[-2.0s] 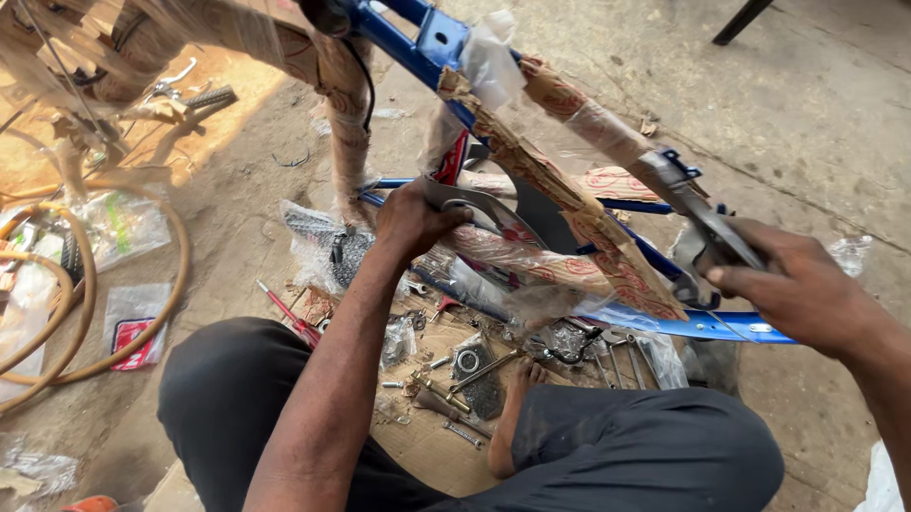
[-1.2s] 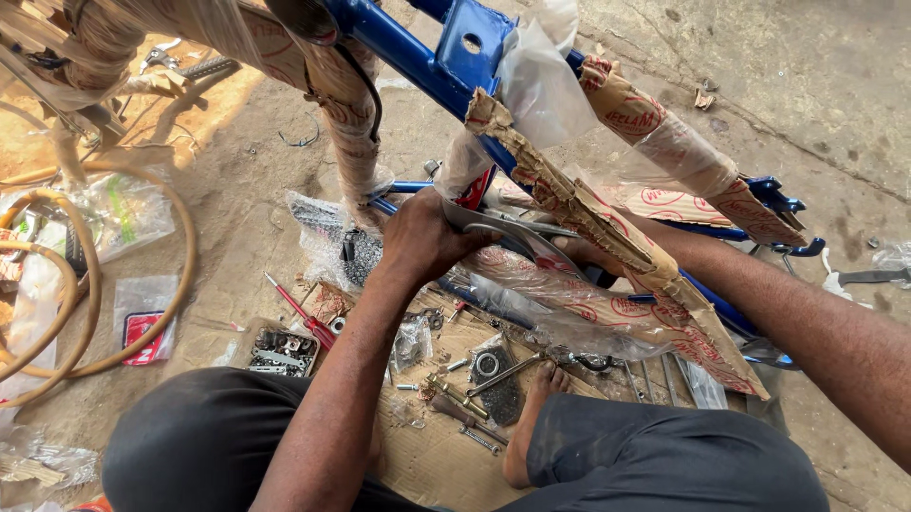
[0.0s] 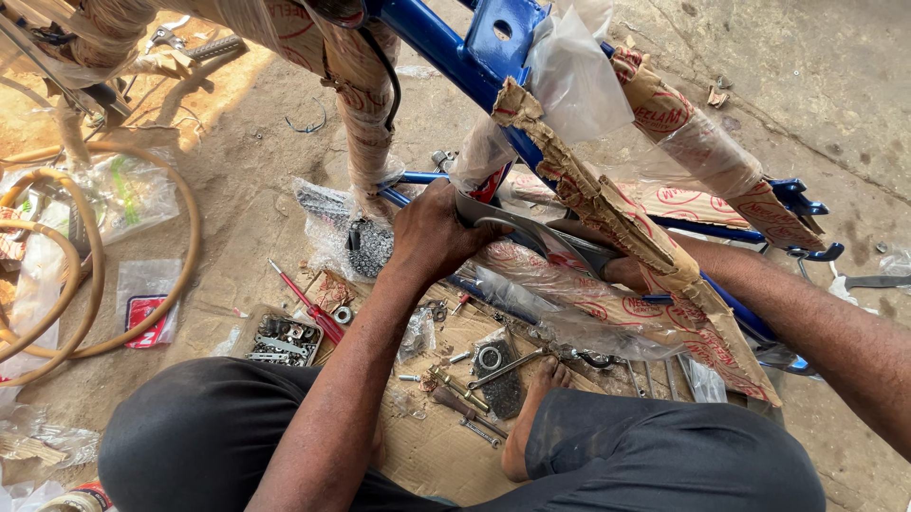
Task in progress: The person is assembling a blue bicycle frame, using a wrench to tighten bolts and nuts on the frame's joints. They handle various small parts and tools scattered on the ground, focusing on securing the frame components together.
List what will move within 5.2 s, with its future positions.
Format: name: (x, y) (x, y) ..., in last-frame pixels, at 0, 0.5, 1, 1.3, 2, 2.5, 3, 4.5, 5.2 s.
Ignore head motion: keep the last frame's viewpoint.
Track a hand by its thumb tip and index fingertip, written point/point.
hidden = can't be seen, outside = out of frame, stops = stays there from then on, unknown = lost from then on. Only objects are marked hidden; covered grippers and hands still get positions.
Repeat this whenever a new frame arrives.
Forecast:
metal pliers: (576, 242) (560, 218) (569, 251) (569, 242) (569, 249) (570, 253) (564, 257) (573, 256) (567, 230)
blue bicycle frame wrapped in cardboard: (491, 139) (490, 135) (491, 144) (487, 146) (481, 148) (488, 153) (487, 158) (495, 158) (499, 153)
left hand: (509, 232)/(474, 200) (506, 230)/(471, 206) (505, 235)/(487, 185) (501, 231)/(468, 211) (501, 235)/(475, 203) (505, 238)/(482, 205) (504, 241)/(484, 210) (506, 239)/(487, 200) (511, 238)/(484, 210)
right hand: (615, 280)/(552, 228) (595, 267)/(584, 259) (602, 268)/(564, 233) (589, 258)/(552, 204) (595, 272)/(580, 256) (597, 266)/(564, 234) (581, 269)/(551, 234) (601, 265)/(573, 228) (613, 274)/(589, 249)

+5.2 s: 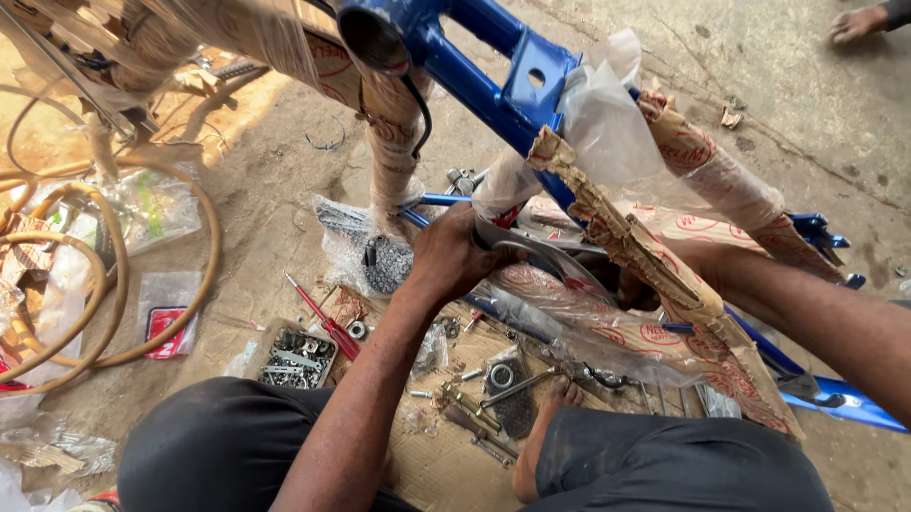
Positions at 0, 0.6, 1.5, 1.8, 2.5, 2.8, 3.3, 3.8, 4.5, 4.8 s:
metal pliers: (581, 249) (589, 275) (583, 272) (593, 273) (592, 246) (592, 271) (583, 274) (581, 252) (589, 274) (594, 253)
right hand: (626, 294)/(602, 268) (619, 292)/(588, 255) (619, 293)/(590, 260) (619, 286)/(593, 255) (620, 286)/(599, 268) (629, 286)/(602, 263) (615, 291)/(594, 272) (612, 289)/(595, 277) (606, 300)/(592, 280) (620, 293)/(607, 275)

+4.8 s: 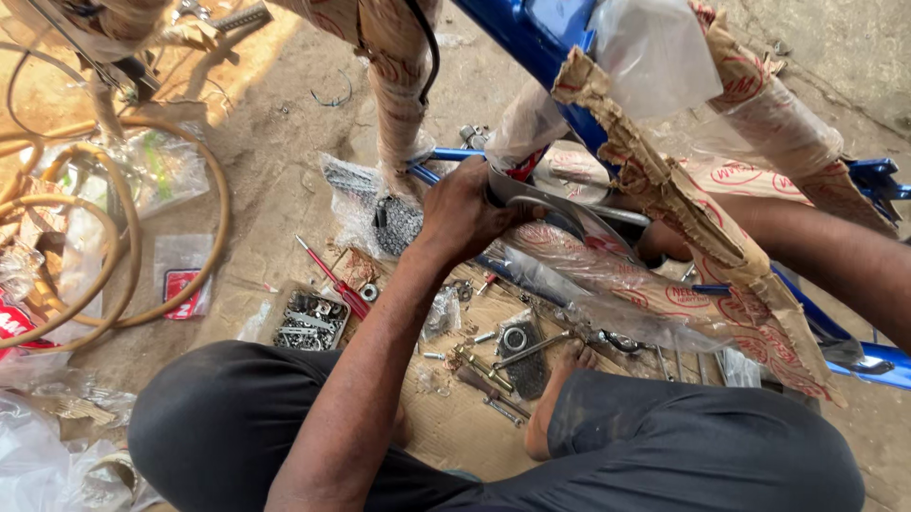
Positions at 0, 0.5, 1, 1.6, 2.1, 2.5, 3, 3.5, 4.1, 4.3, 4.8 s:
metal pliers: (615, 215) (609, 234) (595, 202) (728, 181) (717, 194) (621, 182) (649, 172) (706, 179) (728, 211) (731, 210) (811, 344)
blue bicycle frame wrapped in cardboard: (535, 121) (533, 125) (528, 123) (523, 111) (522, 87) (531, 80) (562, 75) (619, 78) (667, 110) (661, 103) (587, 70)
left hand: (543, 216)/(515, 187) (542, 218)/(511, 191) (537, 219)/(508, 190) (529, 203)/(496, 182) (526, 191)/(504, 179) (475, 190)/(486, 174) (502, 191)/(506, 167) (517, 211)/(518, 199) (526, 214)/(528, 198) (525, 195)/(530, 197) (509, 101)/(510, 151)
right hand: (641, 256)/(628, 237) (631, 259)/(622, 238) (652, 250)/(634, 214) (753, 247)/(715, 194) (712, 249)/(675, 198) (645, 209)/(643, 202) (666, 197)/(679, 167) (702, 205)/(698, 189) (761, 236)/(750, 213) (783, 243)/(768, 216) (716, 401)/(753, 327)

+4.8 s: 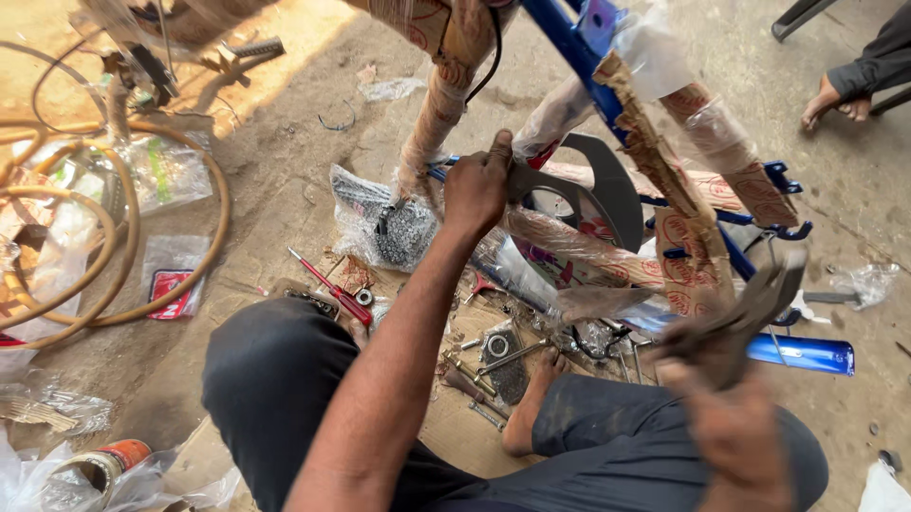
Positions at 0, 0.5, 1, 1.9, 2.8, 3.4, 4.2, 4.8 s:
metal pliers: (743, 320) (524, 251) (508, 262) (525, 251) (525, 239) (529, 248) (556, 236) (503, 267)
blue bicycle frame wrapped in cardboard: (562, 114) (541, 109) (545, 121) (547, 124) (536, 134) (532, 118) (539, 124) (557, 130)
left hand: (500, 133)/(497, 177) (504, 132)/(510, 147) (516, 109)/(501, 169) (519, 115)/(507, 164) (512, 120)/(493, 165) (497, 220)/(493, 218) (518, 265)/(504, 261) (486, 235)/(487, 235)
right hand: (676, 374)/(700, 311) (524, 263)/(499, 263) (507, 261)/(508, 253) (511, 268)/(517, 231) (510, 281)/(510, 234) (514, 273)/(507, 276) (540, 255)/(536, 268) (488, 289)/(493, 285)

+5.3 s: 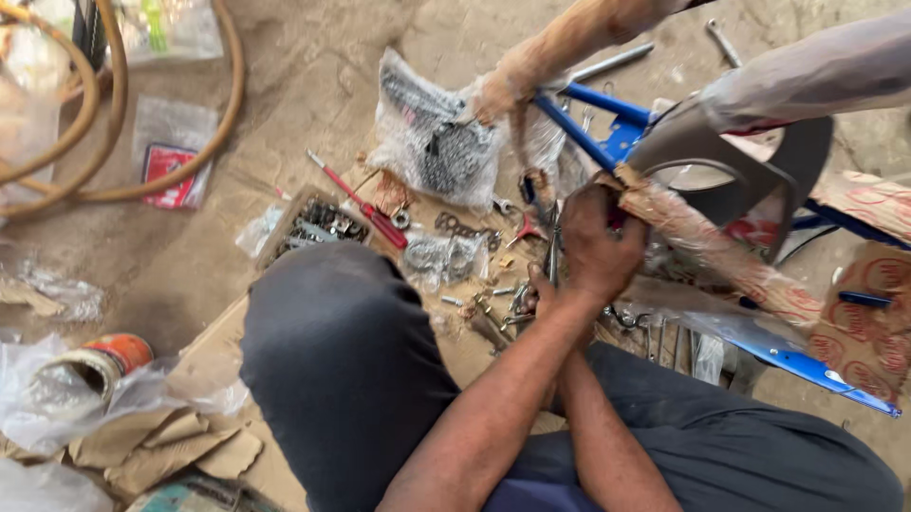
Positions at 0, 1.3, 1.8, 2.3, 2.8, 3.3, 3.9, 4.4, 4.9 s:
metal pliers: (552, 256) (555, 253) (556, 266) (556, 276) (557, 286) (639, 333) outside (898, 309) (909, 278)
blue bicycle frame wrapped in cardboard: (783, 92) (811, 63) (832, 67) (845, 136) (892, 186) outside outside outside outside
left hand: (635, 215)/(622, 202) (671, 180)/(663, 155) (637, 171)/(639, 152) (646, 217)/(644, 189) (686, 225)/(691, 221) (682, 212)/(686, 216) (671, 187)/(682, 188) (672, 188)/(683, 192) (658, 165)/(667, 177)
right hand: (527, 258)/(529, 260) (529, 259)/(532, 263) (528, 258)/(530, 262) (539, 273)/(538, 274) (548, 283)/(544, 282) (598, 372)/(613, 354) (899, 424)/outside (840, 390)/outside (790, 355)/(858, 284)

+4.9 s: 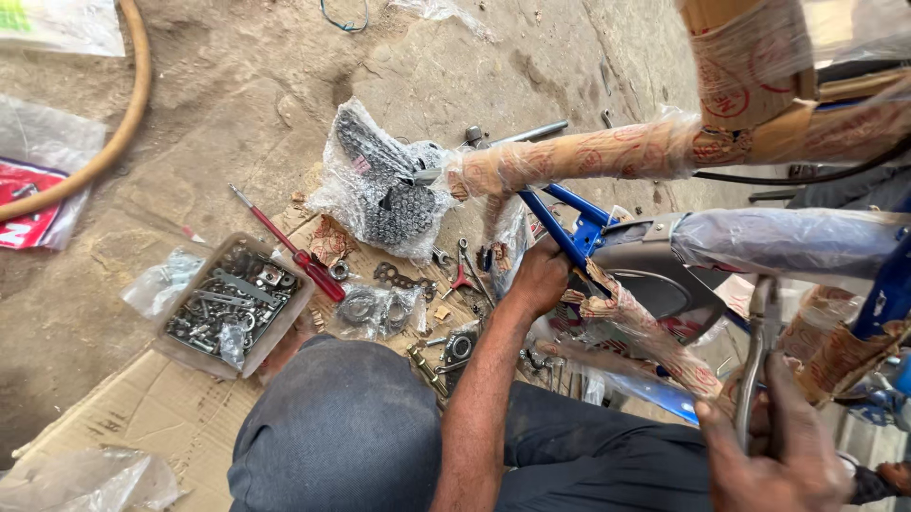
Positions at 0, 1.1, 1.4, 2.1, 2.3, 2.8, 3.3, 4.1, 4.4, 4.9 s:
metal pliers: (757, 356) (707, 399) (695, 279) (565, 269) (551, 269) (538, 267) (545, 270) (555, 276) (557, 271) hidden
blue bicycle frame wrapped in cardboard: (762, 239) (607, 144) (573, 111) (553, 163) (552, 172) (549, 187) (548, 184) (561, 178) (559, 175) (550, 173)
left hand: (580, 238)/(583, 246) (514, 202)/(494, 181) (524, 205)/(500, 176) (526, 246)/(519, 215) (531, 257)/(526, 216) (533, 254)/(530, 219) (539, 261)/(535, 222) (539, 261)/(526, 229) stops
right hand: (683, 409)/(728, 358) (688, 441)/(679, 392) (692, 319)/(682, 319) (579, 314)/(574, 291) (562, 318)/(558, 294) (559, 317)/(552, 292) (566, 312)/(559, 288) (564, 310)/(556, 283) (571, 300)/(561, 275) (568, 294)/(556, 268)

